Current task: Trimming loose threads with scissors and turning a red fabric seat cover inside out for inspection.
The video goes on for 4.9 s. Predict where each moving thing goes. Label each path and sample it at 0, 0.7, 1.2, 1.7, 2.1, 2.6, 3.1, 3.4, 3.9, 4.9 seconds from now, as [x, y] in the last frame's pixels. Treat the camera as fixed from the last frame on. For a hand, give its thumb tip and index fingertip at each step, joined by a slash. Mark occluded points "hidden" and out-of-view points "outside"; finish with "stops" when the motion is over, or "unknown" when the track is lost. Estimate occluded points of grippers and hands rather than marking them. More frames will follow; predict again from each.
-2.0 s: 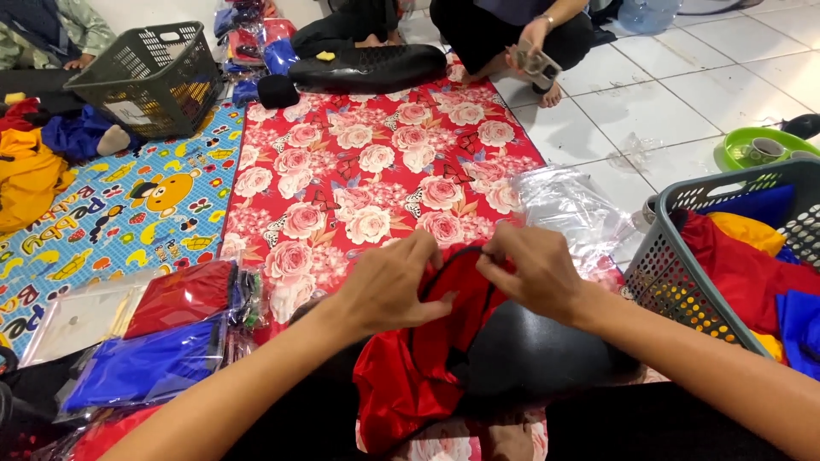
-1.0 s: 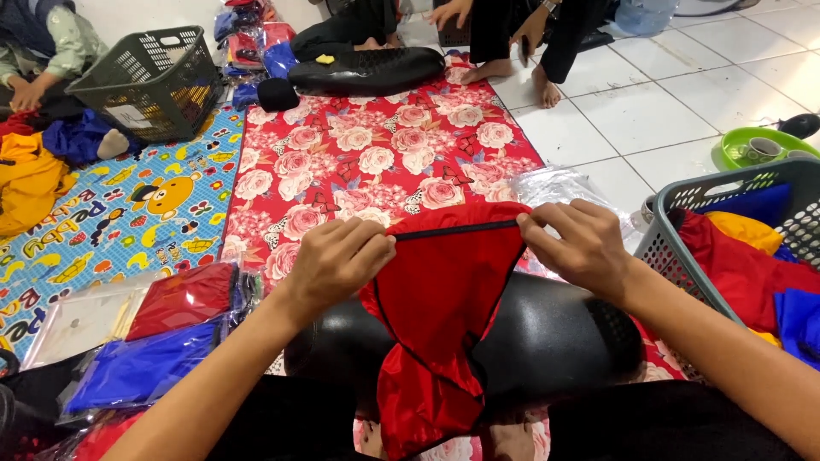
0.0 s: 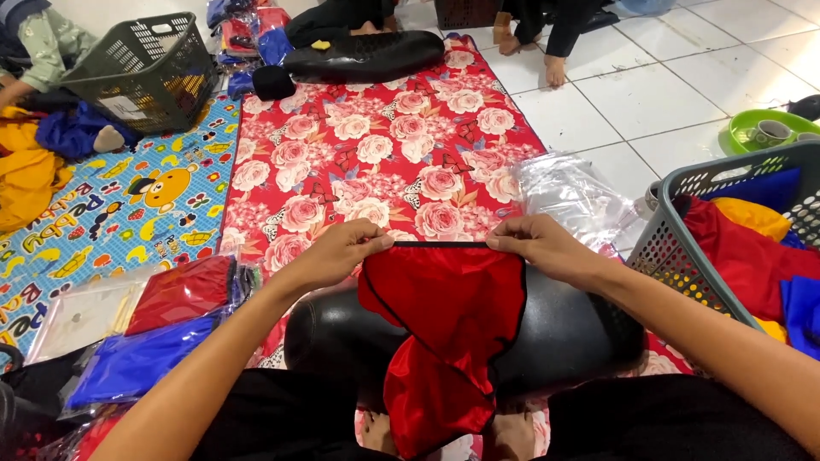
red fabric seat cover with black trim: [442, 330] [443, 334] [442, 339] [457, 326] [460, 320] [459, 324] [459, 330] [459, 334] [449, 336] [460, 292]
left hand: [384, 246]/[384, 256] [423, 271]/[414, 259] [440, 254]/[434, 259] [407, 239]/[396, 254] [400, 228]/[392, 234] [394, 234]/[393, 242] [406, 247]/[403, 237] [434, 285]/[425, 268] [437, 245]/[428, 249] [389, 221]/[390, 223]
right hand: [490, 243]/[486, 250] [487, 236]/[497, 233] [476, 251]/[487, 260] [520, 227]/[517, 232] [521, 213]/[514, 216] [503, 222]/[494, 233] [493, 235]/[501, 230] [488, 235]/[504, 241] [486, 244]/[494, 254] [524, 205]/[529, 214]

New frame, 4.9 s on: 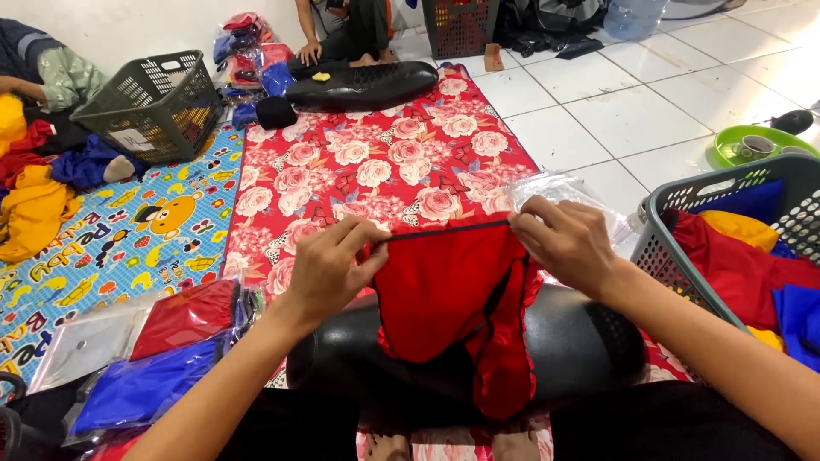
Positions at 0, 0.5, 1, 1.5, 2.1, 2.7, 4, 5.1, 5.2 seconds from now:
red fabric seat cover with black trim: [456, 305] [460, 327] [458, 327] [465, 336] [456, 318] [453, 323] [447, 320] [435, 310] [431, 301]
left hand: [387, 239]/[387, 240] [394, 261]/[399, 273] [399, 255]/[404, 243] [449, 279]/[446, 264] [419, 251]/[416, 255] [401, 241]/[397, 242] [396, 250]/[399, 244] [381, 246]/[386, 235] [371, 231]/[377, 225]
right hand: [514, 220]/[519, 228] [495, 248]/[495, 265] [488, 257]/[491, 254] [470, 268]/[478, 275] [482, 255]/[488, 252] [483, 270]/[473, 251] [495, 235]/[480, 237] [495, 249]/[488, 238] [494, 242]/[493, 232]

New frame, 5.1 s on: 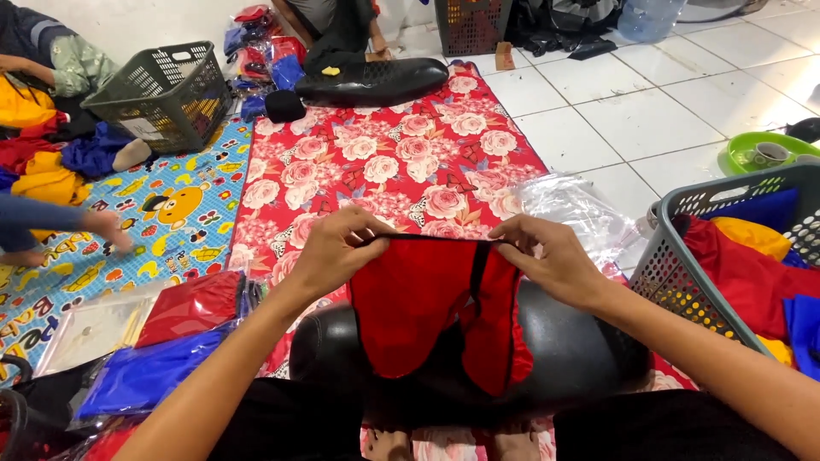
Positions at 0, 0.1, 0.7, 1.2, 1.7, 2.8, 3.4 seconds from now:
red fabric seat cover with black trim: [439, 307] [435, 298] [447, 329] [461, 303] [448, 293] [441, 323] [441, 312]
left hand: [386, 241]/[392, 230] [376, 226]/[383, 220] [443, 260]/[438, 261] [413, 249]/[404, 255] [404, 242]/[404, 242] [405, 262]/[409, 267] [410, 261]/[406, 252]
right hand: [501, 247]/[495, 236] [501, 241]/[500, 230] [470, 258]/[484, 267] [508, 233]/[516, 243] [518, 218]/[523, 225] [492, 261]/[491, 273] [492, 247]/[502, 243]

